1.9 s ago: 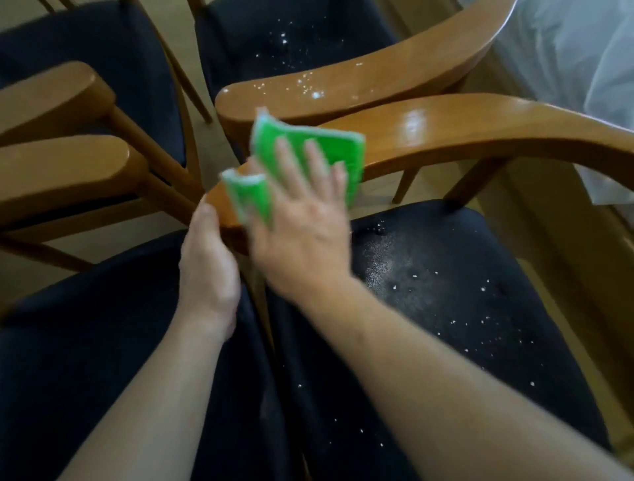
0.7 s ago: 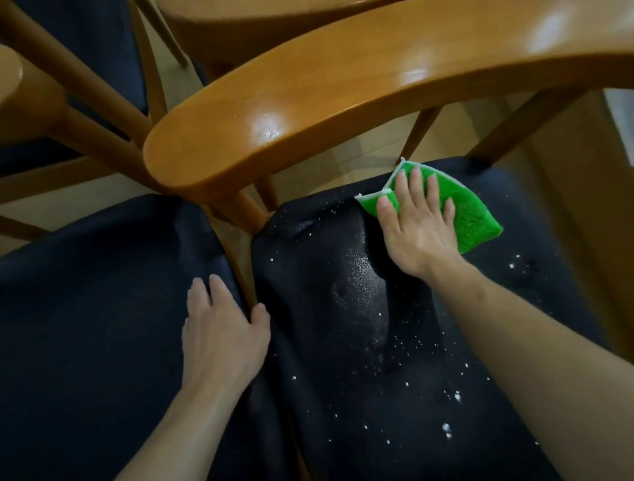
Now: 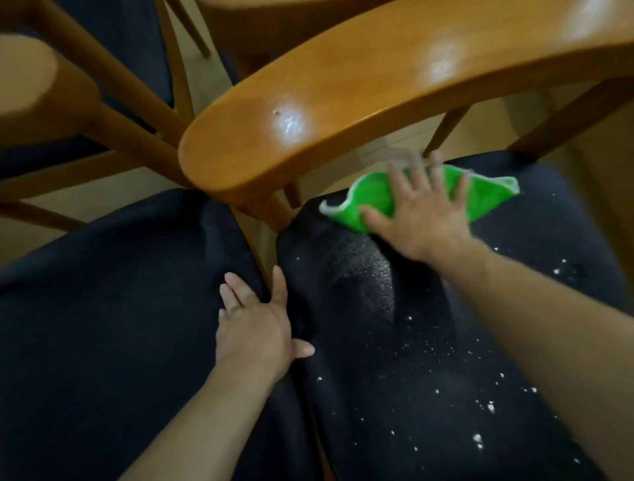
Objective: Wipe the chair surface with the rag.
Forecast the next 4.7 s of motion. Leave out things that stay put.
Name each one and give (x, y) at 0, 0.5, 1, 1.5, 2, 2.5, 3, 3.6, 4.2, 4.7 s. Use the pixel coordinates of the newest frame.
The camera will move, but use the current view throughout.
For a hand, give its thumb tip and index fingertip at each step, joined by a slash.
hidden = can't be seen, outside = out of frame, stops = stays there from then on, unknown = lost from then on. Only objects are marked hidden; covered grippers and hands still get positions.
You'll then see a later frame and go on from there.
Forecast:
green rag with white trim: (416, 196) (328, 264) (381, 218) (521, 223) (364, 396) (327, 287) (380, 449) outside (352, 359) (378, 438)
left hand: (314, 336)/(273, 260) (306, 359)/(278, 280) (296, 342)/(281, 275) (296, 340)/(280, 274) (295, 345)/(279, 279) (233, 339)/(252, 326) (259, 379)/(276, 379) (254, 381)/(272, 387) (258, 395)/(278, 422) (278, 399)/(301, 428)
right hand: (362, 206)/(391, 158) (289, 299)/(290, 245) (330, 220)/(360, 181) (472, 224)/(502, 186) (341, 456)/(326, 393) (287, 326)/(279, 276) outside/(339, 452) outside (320, 401)/(311, 350) outside/(326, 426)

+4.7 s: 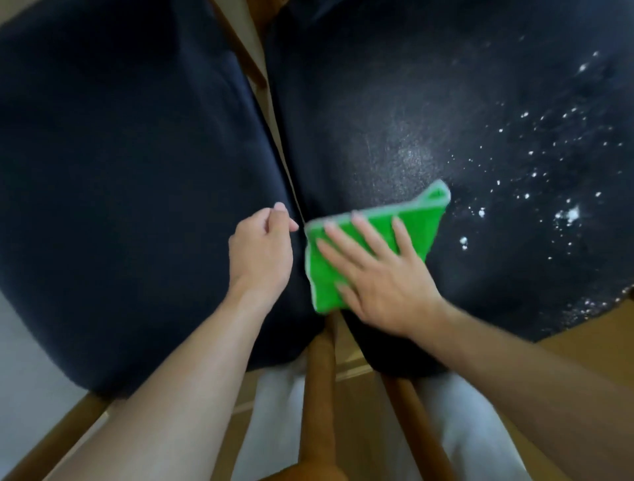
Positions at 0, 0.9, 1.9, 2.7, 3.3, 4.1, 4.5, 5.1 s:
green rag with white trim: (371, 246) (573, 119) (460, 263) (492, 279) (586, 194) (497, 131) (470, 160) (382, 225)
left hand: (275, 202)/(298, 229) (404, 150)/(324, 120) (406, 140)/(318, 122) (407, 142)/(318, 124) (405, 140)/(317, 122) (389, 127)/(325, 113) (358, 135)/(378, 144) (291, 135)/(328, 166)
right hand: (342, 285)/(322, 237) (527, 116)/(571, 76) (425, 285)/(431, 237) (453, 267)/(489, 244) (544, 178)/(595, 156) (442, 144)/(475, 96) (436, 185)/(424, 138) (371, 259)/(350, 220)

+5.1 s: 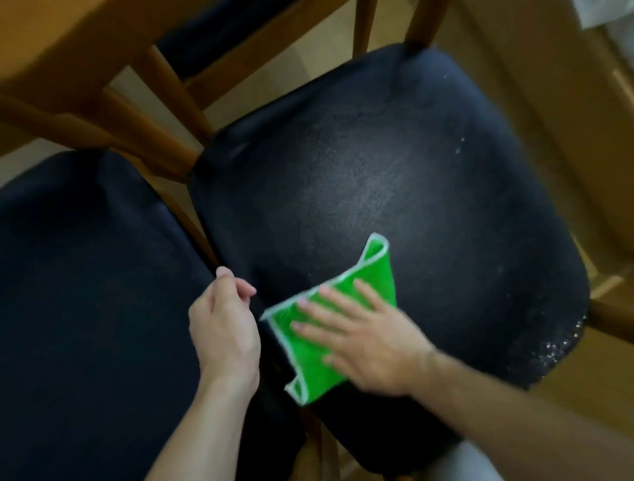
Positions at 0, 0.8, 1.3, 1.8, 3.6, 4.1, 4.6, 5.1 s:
green rag with white trim: (332, 317) (399, 177) (364, 124) (456, 108) (426, 187) (522, 207) hidden hidden
left hand: (217, 271)/(256, 291) (282, 263)/(296, 305) outside outside outside outside unknown
right hand: (329, 356)/(301, 320) (369, 196)/(369, 149) (300, 139)/(315, 94) (421, 97)/(452, 66) (388, 205)/(400, 164) (496, 214)/(513, 178) unknown

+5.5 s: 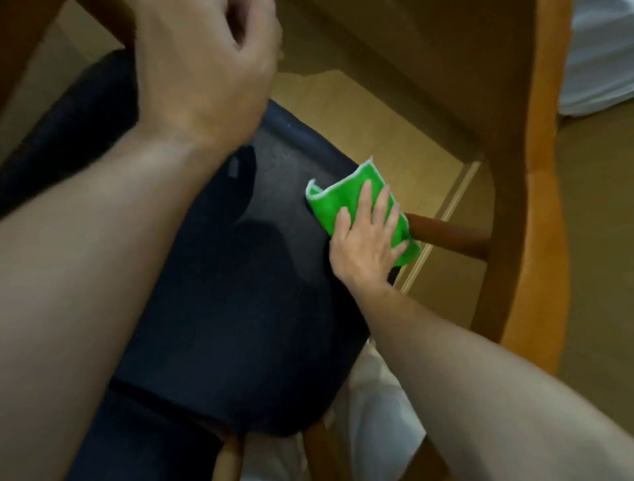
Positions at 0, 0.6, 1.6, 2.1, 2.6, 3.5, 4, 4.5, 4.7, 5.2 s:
green rag with white trim: hidden (350, 240) (280, 285) (373, 263) (303, 385) outside (600, 381) (597, 47) outside hidden

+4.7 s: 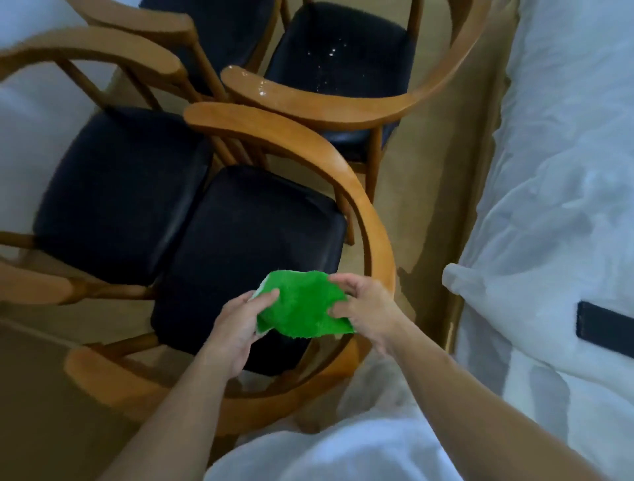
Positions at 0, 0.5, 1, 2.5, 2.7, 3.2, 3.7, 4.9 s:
green rag with white trim: (302, 303) (326, 263) (352, 187) (245, 98) (234, 94) (263, 97) (224, 93) (298, 110)
left hand: (277, 295)/(283, 293) (300, 245)/(294, 255) (323, 197)/(313, 168) (227, 129)/(248, 132) (225, 130)/(245, 137) (228, 131)/(248, 143) (226, 124)/(246, 146) (237, 119)/(228, 137)
right hand: (329, 312)/(324, 278) (358, 269)/(345, 244) (371, 157)/(381, 173) (225, 91)/(223, 63) (219, 86)/(211, 61) (248, 91)/(249, 69) (212, 81)/(211, 81) (296, 100)/(291, 107)

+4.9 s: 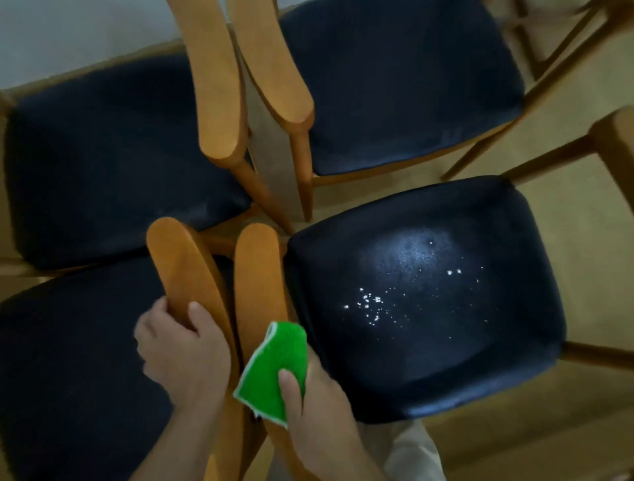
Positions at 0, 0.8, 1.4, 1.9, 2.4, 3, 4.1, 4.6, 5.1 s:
green rag with white trim: (275, 372) (374, 297) (408, 273) (370, 316) (469, 244) (378, 277) (391, 297) (391, 297) (394, 288)
left hand: (196, 302)/(171, 300) (326, 205)/(314, 206) (330, 245)/(306, 241) (334, 258)/(296, 233) (334, 258)/(305, 259) (335, 260)/(306, 250) (336, 259)/(303, 242) stops
right hand: (278, 370)/(293, 333) (377, 299)/(386, 275) (397, 287)/(398, 255) (359, 336)/(352, 302) (456, 243)/(469, 221) (375, 293)/(364, 262) (424, 277)/(437, 259) (471, 274)/(482, 264) (358, 277)/(386, 255)

